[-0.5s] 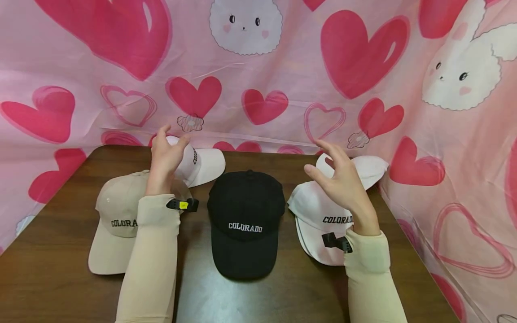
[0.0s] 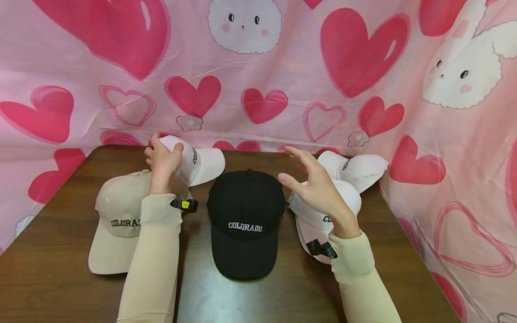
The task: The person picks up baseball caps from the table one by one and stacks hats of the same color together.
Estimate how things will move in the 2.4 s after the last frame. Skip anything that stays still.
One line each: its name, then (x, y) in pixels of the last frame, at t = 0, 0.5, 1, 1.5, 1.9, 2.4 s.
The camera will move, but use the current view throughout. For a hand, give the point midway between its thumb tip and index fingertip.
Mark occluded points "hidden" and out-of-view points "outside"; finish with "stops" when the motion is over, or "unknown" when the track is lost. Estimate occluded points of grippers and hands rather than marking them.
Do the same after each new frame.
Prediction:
white baseball cap: (191, 161) (192, 161) (196, 162) (198, 144) (206, 129) (217, 119)
left hand: (166, 137) (167, 144) (176, 144) (194, 131) (198, 119) (200, 110)
right hand: (282, 163) (272, 168) (270, 171) (271, 171) (274, 168) (283, 161)

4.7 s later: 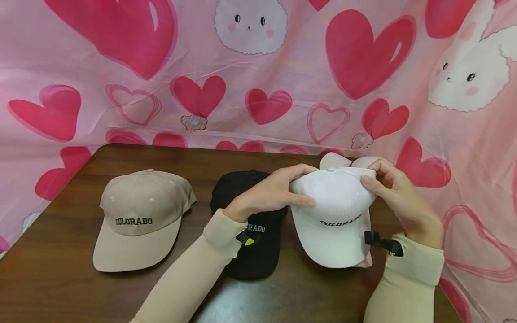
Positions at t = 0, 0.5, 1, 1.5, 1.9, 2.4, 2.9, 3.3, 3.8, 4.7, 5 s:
white baseball cap: (334, 214) (341, 227) (341, 229) (341, 225) (338, 220) (335, 218) stops
white baseball cap: (354, 161) (354, 161) (354, 161) (354, 161) (354, 161) (354, 161) (354, 161) (354, 161) (354, 161) (354, 161) (358, 171)
left hand: (320, 190) (332, 198) (328, 197) (325, 203) (328, 207) (327, 205) (327, 204) (326, 201) (327, 194) (334, 194) (333, 194)
right hand: (365, 180) (374, 197) (364, 200) (360, 197) (357, 192) (354, 188) (353, 188) (370, 182) unknown

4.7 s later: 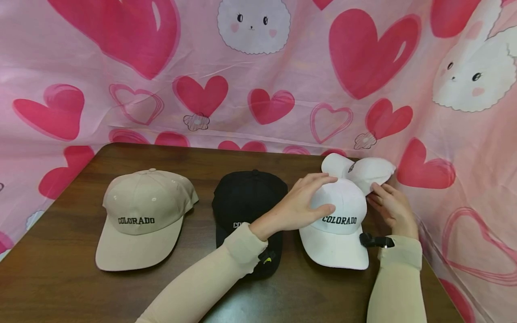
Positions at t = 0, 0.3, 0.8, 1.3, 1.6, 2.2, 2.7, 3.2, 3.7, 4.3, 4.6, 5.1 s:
white baseball cap: (361, 170) (362, 172) (367, 169) (374, 155) (367, 159) (335, 184) (339, 210) (338, 224) (333, 220) (340, 214) (343, 217) (340, 219)
left hand: (337, 195) (336, 195) (333, 192) (321, 174) (304, 157) (301, 154) (311, 163) (314, 180) (311, 182) (318, 182) (322, 184) (322, 188)
right hand: (373, 182) (374, 183) (381, 175) (398, 158) (401, 152) (372, 173) (378, 194) (379, 198) (378, 194) (385, 184) (382, 191) (376, 195)

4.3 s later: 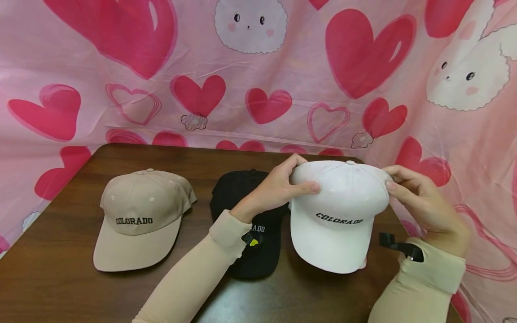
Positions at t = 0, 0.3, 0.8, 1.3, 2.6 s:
left hand: (315, 181) (319, 183) (319, 187) (317, 187) (320, 197)
right hand: (382, 182) (379, 189) (373, 193) (366, 192) (358, 195)

